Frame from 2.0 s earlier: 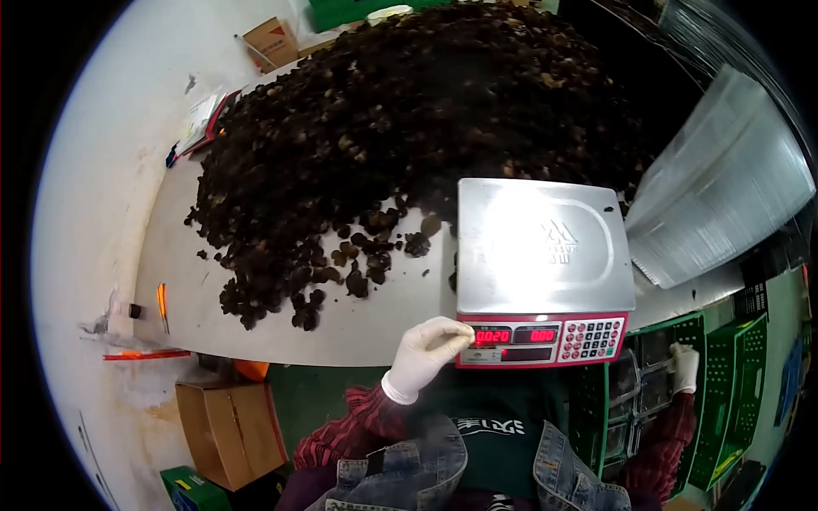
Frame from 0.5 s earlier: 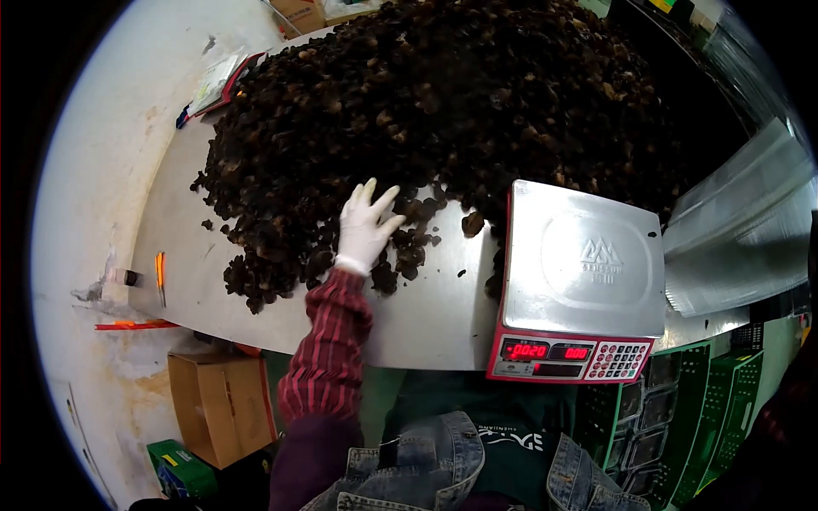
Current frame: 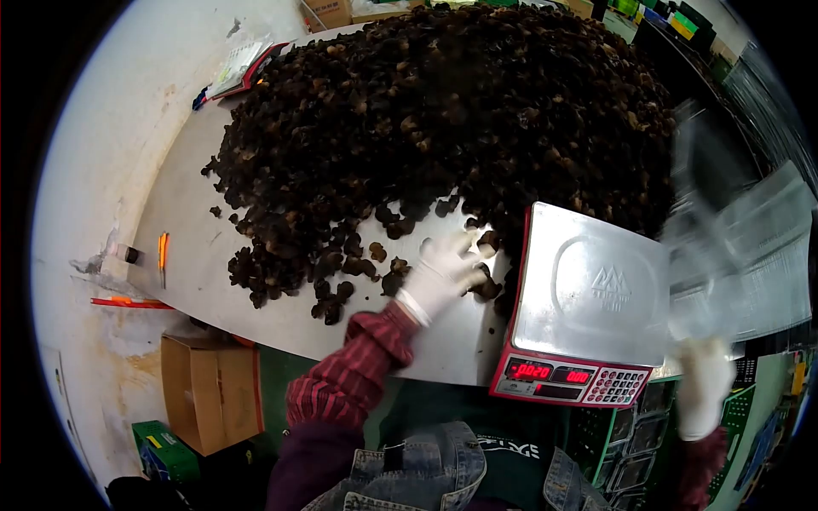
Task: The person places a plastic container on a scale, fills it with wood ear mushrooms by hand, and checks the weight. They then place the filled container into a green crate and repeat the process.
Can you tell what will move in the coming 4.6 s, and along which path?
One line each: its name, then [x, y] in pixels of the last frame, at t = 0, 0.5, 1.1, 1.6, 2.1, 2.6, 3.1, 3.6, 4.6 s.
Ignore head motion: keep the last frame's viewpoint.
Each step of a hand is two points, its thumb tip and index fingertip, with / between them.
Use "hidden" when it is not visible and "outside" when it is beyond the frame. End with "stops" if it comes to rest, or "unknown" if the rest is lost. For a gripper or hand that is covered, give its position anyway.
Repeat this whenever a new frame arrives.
clear plastic clamshell container: [709, 230] [619, 285] [619, 285] [619, 285] [613, 282] [583, 259] [580, 278] stops
handful of wood ear mushrooms: hidden hidden hidden hidden [449, 223] [590, 325] [582, 319] [582, 319] [594, 316]
left hand: [474, 270]/[480, 246] [466, 263]/[467, 228] [403, 203]/[403, 183] [442, 281]/[456, 235] [459, 228]/[473, 209] [597, 335]/[621, 319] [467, 209]/[466, 207] [467, 246]/[469, 229] [592, 367]/[637, 335]
right hand: [692, 350]/[693, 350] [640, 371]/[661, 353] [652, 376]/[658, 376] [652, 360]/[662, 348] [644, 340]/[644, 330] [634, 325]/[630, 317] [652, 336]/[645, 329] [645, 339]/[638, 334] [631, 335]/[644, 317]

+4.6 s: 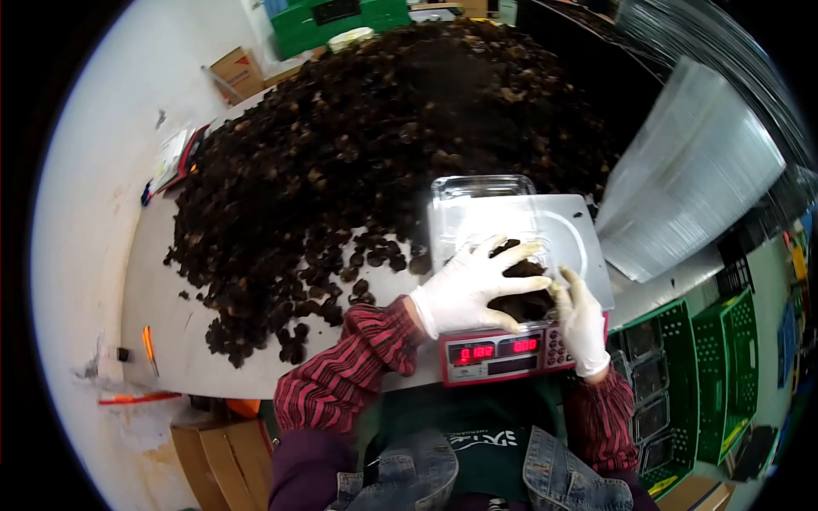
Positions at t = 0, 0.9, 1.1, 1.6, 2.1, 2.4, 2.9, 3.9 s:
clear plastic clamshell container: [488, 249] [492, 256] [492, 256] [502, 237] [505, 289] [612, 338] [611, 423] hidden
handful of wood ear mushrooms: [514, 284] [497, 284] [497, 284] [501, 279] [508, 285] [613, 337] [610, 423] hidden
left hand: [514, 328]/[546, 284] [361, 301]/[363, 295] [356, 285]/[358, 278] [427, 194]/[420, 173] [451, 320]/[441, 300] [542, 374]/[545, 350] [463, 354]/[470, 350] [417, 225]/[412, 207]
right hand: [554, 288]/[565, 266] [598, 297]/[600, 289] [595, 299]/[597, 291] [562, 300]/[550, 298] [560, 315]/[557, 296] [662, 366]/[658, 347] [637, 424]/[636, 419] unknown

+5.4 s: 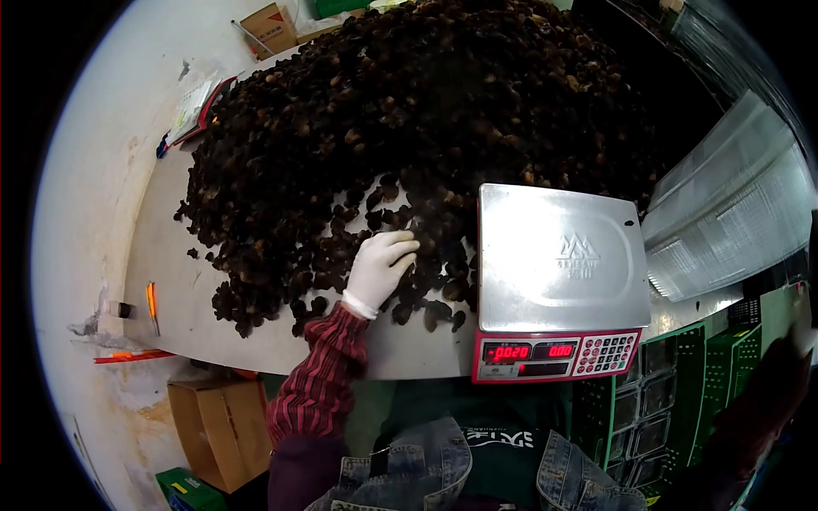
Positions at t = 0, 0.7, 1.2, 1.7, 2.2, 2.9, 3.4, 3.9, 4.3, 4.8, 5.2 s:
handful of wood ear mushrooms: hidden hidden hidden hidden [379, 239] [550, 283] stops
left hand: [412, 254]/[414, 244] [406, 239]/[414, 238] [397, 227]/[405, 222] [433, 317]/[432, 282] [389, 231]/[387, 224] [429, 252]/[428, 244] [254, 269]/[249, 247] [413, 245]/[409, 234] [303, 247]/[296, 240] [378, 259]/[365, 228] [393, 244]/[392, 235]

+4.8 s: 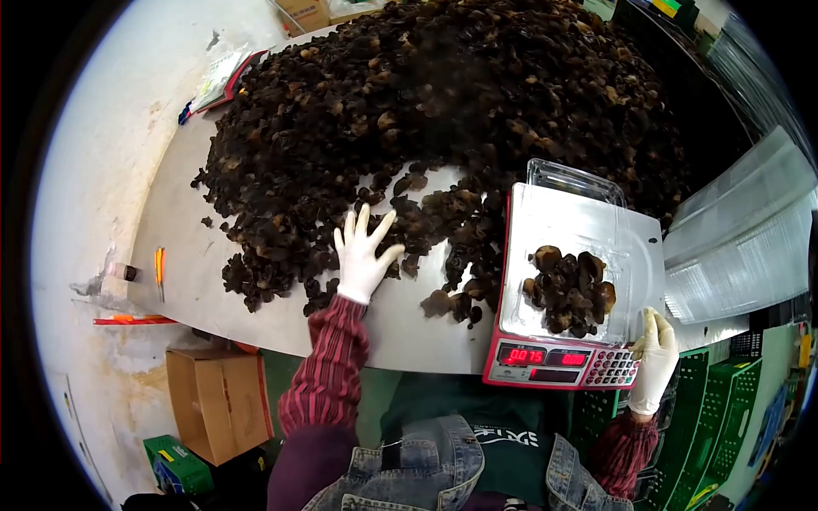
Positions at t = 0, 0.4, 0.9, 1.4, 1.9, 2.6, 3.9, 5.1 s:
clear plastic clamshell container: [571, 253] [571, 253] [574, 248] [573, 258] [573, 258] [581, 265] [665, 377] hidden
handful of wood ear mushrooms: [570, 290] [570, 290] [570, 290] [570, 290] [570, 290] [584, 295] [665, 369] hidden
left hand: [400, 246]/[391, 214] [418, 233]/[417, 224] [602, 349]/[622, 310] [476, 237]/[487, 220] [423, 238]/[425, 227] [552, 298]/[542, 301] [587, 403]/[605, 377] [489, 239]/[493, 217]
right hand: [649, 317]/[646, 311] [642, 317]/[641, 310] [629, 304]/[635, 289] [661, 312]/[668, 303] [654, 333]/[659, 324] [627, 306]/[631, 301] [696, 424]/[702, 395] [606, 481]/[608, 479]

